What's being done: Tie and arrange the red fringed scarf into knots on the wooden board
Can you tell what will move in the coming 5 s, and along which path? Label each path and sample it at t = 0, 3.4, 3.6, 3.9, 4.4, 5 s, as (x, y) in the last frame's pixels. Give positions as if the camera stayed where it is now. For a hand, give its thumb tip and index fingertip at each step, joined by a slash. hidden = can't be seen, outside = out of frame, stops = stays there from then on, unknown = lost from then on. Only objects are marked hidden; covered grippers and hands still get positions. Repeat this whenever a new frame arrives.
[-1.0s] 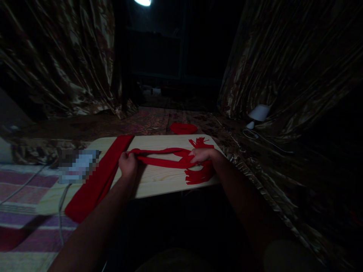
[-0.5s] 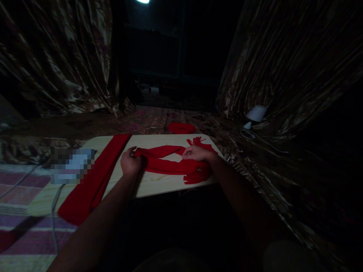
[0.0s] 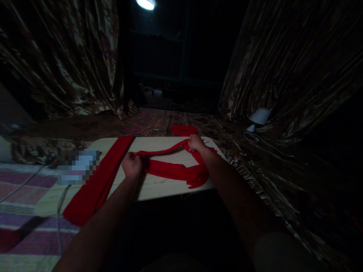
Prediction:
red fringed scarf: (170, 169) (166, 146) (168, 149) (168, 150) (169, 151) (167, 149)
left hand: (138, 156)/(137, 157) (130, 149)/(137, 153) (140, 152)/(143, 148) (144, 154)/(145, 150) (149, 153)/(145, 154) (143, 148)/(142, 146)
right hand: (185, 146)/(186, 143) (199, 135)/(197, 135) (211, 131)/(210, 131) (197, 142)/(197, 139) (178, 156)/(178, 150) (178, 156)/(178, 150)

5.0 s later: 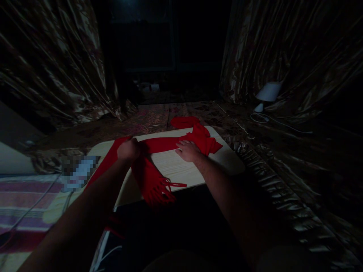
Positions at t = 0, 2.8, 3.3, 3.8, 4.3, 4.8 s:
red fringed scarf: (163, 144) (163, 145) (164, 144) (168, 142) (171, 150) (170, 158)
left hand: (138, 147)/(138, 146) (141, 149)/(135, 145) (140, 142)/(139, 139) (141, 145)/(151, 150) (134, 141)/(138, 138) (144, 146)/(147, 142)
right hand: (176, 150)/(176, 144) (148, 172)/(147, 168) (143, 185)/(143, 176) (163, 145)/(161, 135) (179, 164)/(174, 158) (181, 170)/(182, 168)

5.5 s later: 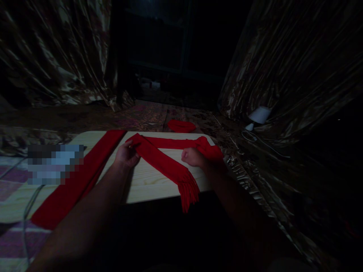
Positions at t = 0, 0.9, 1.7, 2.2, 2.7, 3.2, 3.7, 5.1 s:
red fringed scarf: (169, 160) (166, 141) (167, 150) (167, 154) (167, 160) (168, 169) (165, 169) (163, 168)
left hand: (135, 141)/(139, 136) (130, 141)/(134, 138) (131, 144)/(123, 144) (159, 156)/(161, 154) (157, 161)/(160, 156) (155, 161)/(159, 156) (157, 161)/(161, 152) (162, 163)/(165, 165)
right hand: (185, 158)/(184, 157) (201, 126)/(199, 121) (164, 171)/(151, 166) (163, 177)/(153, 164) (196, 176)/(193, 172) (169, 214)/(162, 202) (172, 181)/(173, 174) (198, 163)/(199, 158)

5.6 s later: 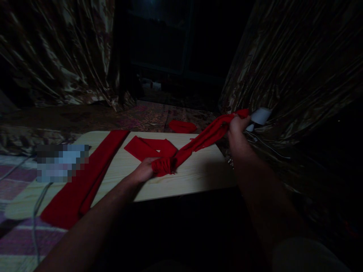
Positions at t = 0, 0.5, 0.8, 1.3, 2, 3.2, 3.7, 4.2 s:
red fringed scarf: (173, 156) (165, 154) (164, 152) (165, 155) (165, 154) (163, 151) (168, 159) (170, 163)
left hand: (167, 164)/(169, 164) (154, 148)/(159, 145) (155, 151)/(161, 147) (164, 143)/(166, 149) (165, 145)/(165, 150) unknown
right hand: (234, 115)/(238, 109) (188, 148)/(186, 149) (166, 174)/(162, 176) (161, 175)/(167, 176) (159, 161)/(161, 159) (171, 165)/(162, 161) (173, 171)/(172, 169) (181, 197)/(178, 198)

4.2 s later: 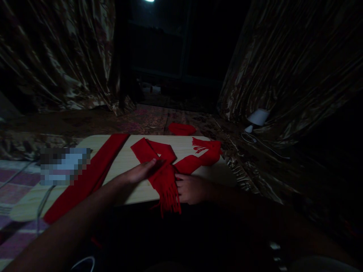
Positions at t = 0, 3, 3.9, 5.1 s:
left hand: (158, 159)/(166, 163) (152, 149)/(148, 142) unknown
right hand: (180, 199)/(177, 199) (181, 148)/(178, 142) (214, 139)/(214, 136) (201, 159)/(199, 155)

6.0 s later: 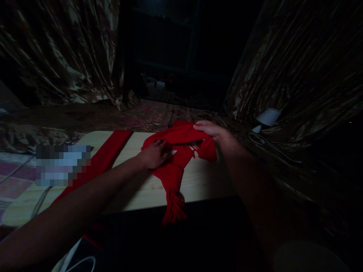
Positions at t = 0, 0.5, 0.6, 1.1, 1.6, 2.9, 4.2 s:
left hand: (168, 154)/(168, 144) (157, 153)/(157, 149) (159, 152)/(160, 143) (153, 124)/(154, 119) (149, 139)/(147, 140) (159, 151)/(159, 142) unknown
right hand: (191, 127)/(194, 128) (195, 142)/(194, 137) (194, 136)/(193, 132) (200, 132)/(193, 124) (188, 138)/(188, 134) (209, 146)/(208, 136) (208, 160)/(205, 160)

